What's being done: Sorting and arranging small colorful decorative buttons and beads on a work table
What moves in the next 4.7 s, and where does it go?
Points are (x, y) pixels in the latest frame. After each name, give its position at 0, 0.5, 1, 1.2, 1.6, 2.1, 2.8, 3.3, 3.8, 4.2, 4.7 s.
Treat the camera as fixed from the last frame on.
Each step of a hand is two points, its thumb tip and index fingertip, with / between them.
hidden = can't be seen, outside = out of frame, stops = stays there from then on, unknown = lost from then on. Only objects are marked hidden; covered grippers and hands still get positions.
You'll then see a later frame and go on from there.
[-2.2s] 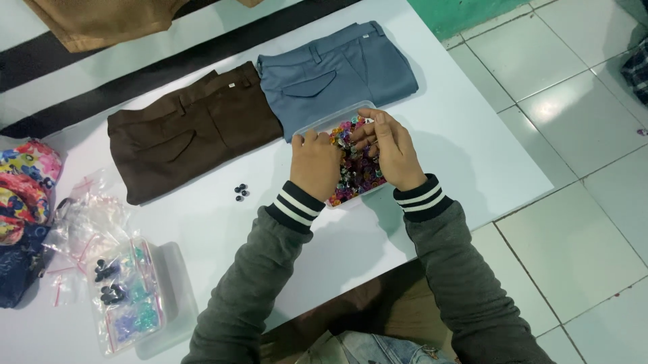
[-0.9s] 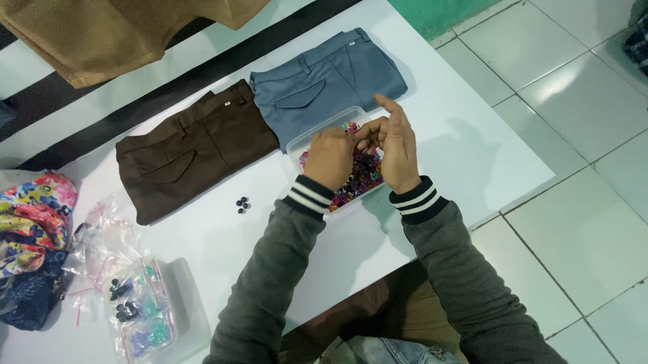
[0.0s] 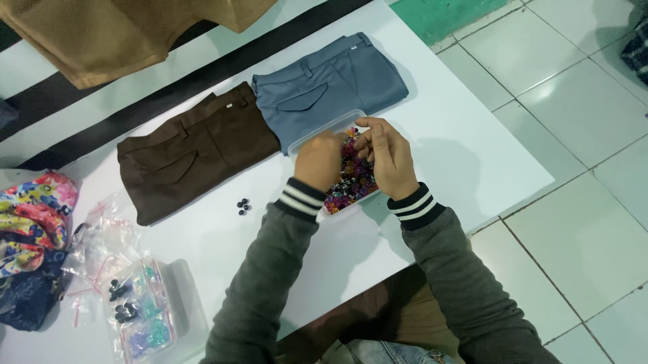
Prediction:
left hand: (337, 148)/(343, 144) (342, 159)/(341, 154) (305, 167)/(307, 170) (299, 167)/(304, 172) (294, 169)/(299, 172) (298, 169)/(299, 171) stops
right hand: (380, 126)/(357, 122) (376, 128)/(355, 127) (332, 155)/(325, 159) (326, 157)/(320, 160) (324, 192)/(316, 183) (345, 162)/(339, 152) (337, 165)/(330, 156) (350, 149)/(340, 140) (327, 158)/(315, 149) (334, 158)/(329, 150) (348, 155)/(345, 150)

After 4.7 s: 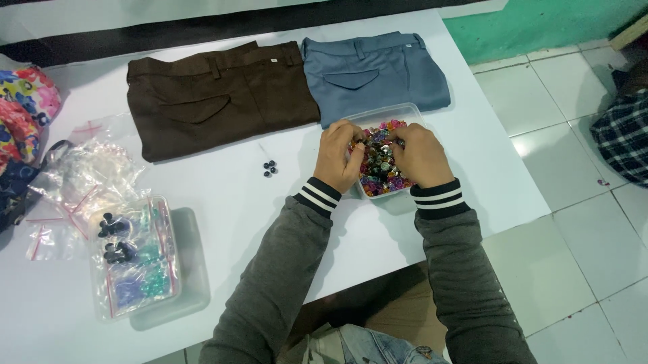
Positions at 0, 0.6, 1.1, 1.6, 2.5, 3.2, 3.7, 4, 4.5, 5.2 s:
small dark round button: hidden hidden hidden hidden (360, 140) (357, 139) (299, 181) (269, 191) stops
small dark round button: hidden hidden hidden hidden hidden (380, 131) (368, 143) (287, 187) (277, 184) (281, 184)
left hand: (361, 143)/(361, 144) (362, 143)/(361, 146) (365, 142)/(364, 142) (364, 142)/(363, 144) (365, 140)/(365, 144) (363, 143)/(359, 140) (299, 189)/(299, 183) (267, 201)/(267, 195) (266, 192)/(266, 188) (267, 192)/(266, 189)
right hand: (396, 145)/(391, 139) (383, 155)/(374, 147) (410, 135)/(404, 128) (401, 145)/(392, 141) (392, 137)/(391, 129) (383, 130)/(385, 131) (367, 148)/(365, 144) (291, 191)/(289, 187) (278, 187)/(281, 178) (279, 188)/(279, 181)

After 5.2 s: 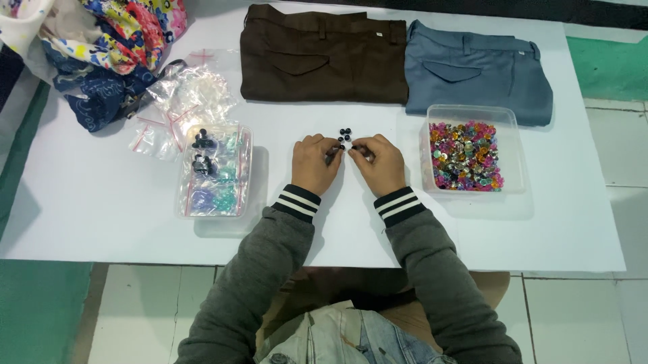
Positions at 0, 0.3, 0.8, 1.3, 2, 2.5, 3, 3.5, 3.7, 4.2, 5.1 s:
left hand: (338, 150)/(338, 147) (334, 149)/(334, 141) (335, 148)/(335, 142) (360, 204)/(348, 175) (486, 186)/(494, 174) (467, 148)/(475, 138) (451, 138)/(468, 138) (448, 138)/(463, 138) (448, 138)/(462, 135) (449, 138)/(463, 135) (447, 139)/(455, 140)
right hand: (352, 149)/(353, 142) (354, 149)/(353, 140) (357, 150)/(357, 144) (373, 222)/(370, 200) (458, 226)/(468, 215) (477, 225)/(484, 211) (469, 153)/(467, 144) (478, 138)/(473, 132) (474, 136)/(467, 129) (482, 131)/(475, 126) (478, 138)/(473, 132)

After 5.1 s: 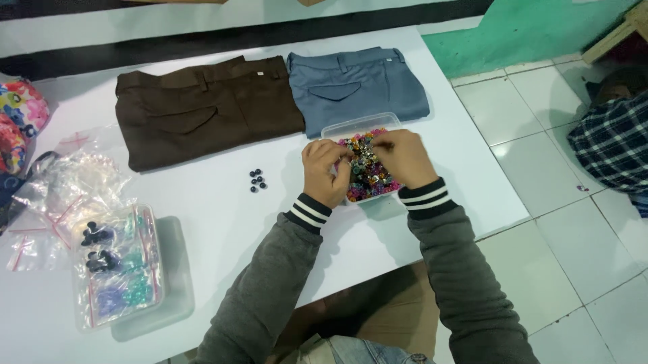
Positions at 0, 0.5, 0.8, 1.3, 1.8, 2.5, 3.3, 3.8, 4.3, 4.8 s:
left hand: (346, 158)/(354, 157) (343, 157)/(352, 154) (353, 156)/(356, 138) (357, 156)/(360, 146) (344, 150)/(346, 143) (346, 153)/(352, 150) (357, 163)/(358, 160) (354, 157)/(357, 153) stops
right hand: (374, 148)/(369, 143) (370, 145)/(367, 141) (365, 146)/(360, 149) (361, 148)/(354, 161) (365, 157)/(363, 156) (377, 154)/(372, 146) (391, 170)/(378, 171) (392, 157)/(378, 149) (389, 159)/(377, 163) (383, 158)/(370, 145)

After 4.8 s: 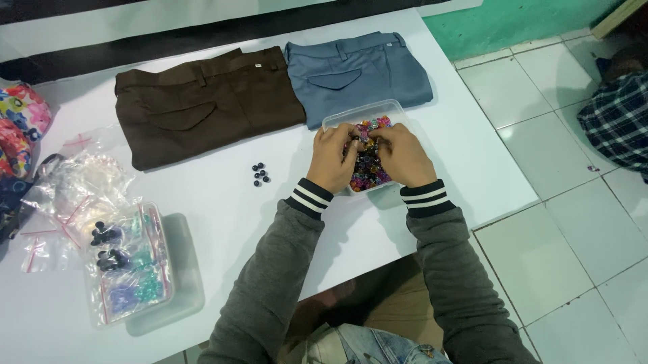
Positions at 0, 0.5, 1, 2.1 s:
small dark button: hidden hidden (361, 135) (309, 170)
small dark button: hidden hidden (377, 129) (357, 143)
left hand: (356, 141)/(360, 138) (355, 141)/(360, 137) (358, 138)/(363, 131) (309, 174)/(310, 169)
right hand: (384, 145)/(370, 133) (378, 149)/(373, 142) (379, 132)/(374, 128) (363, 145)/(360, 141)

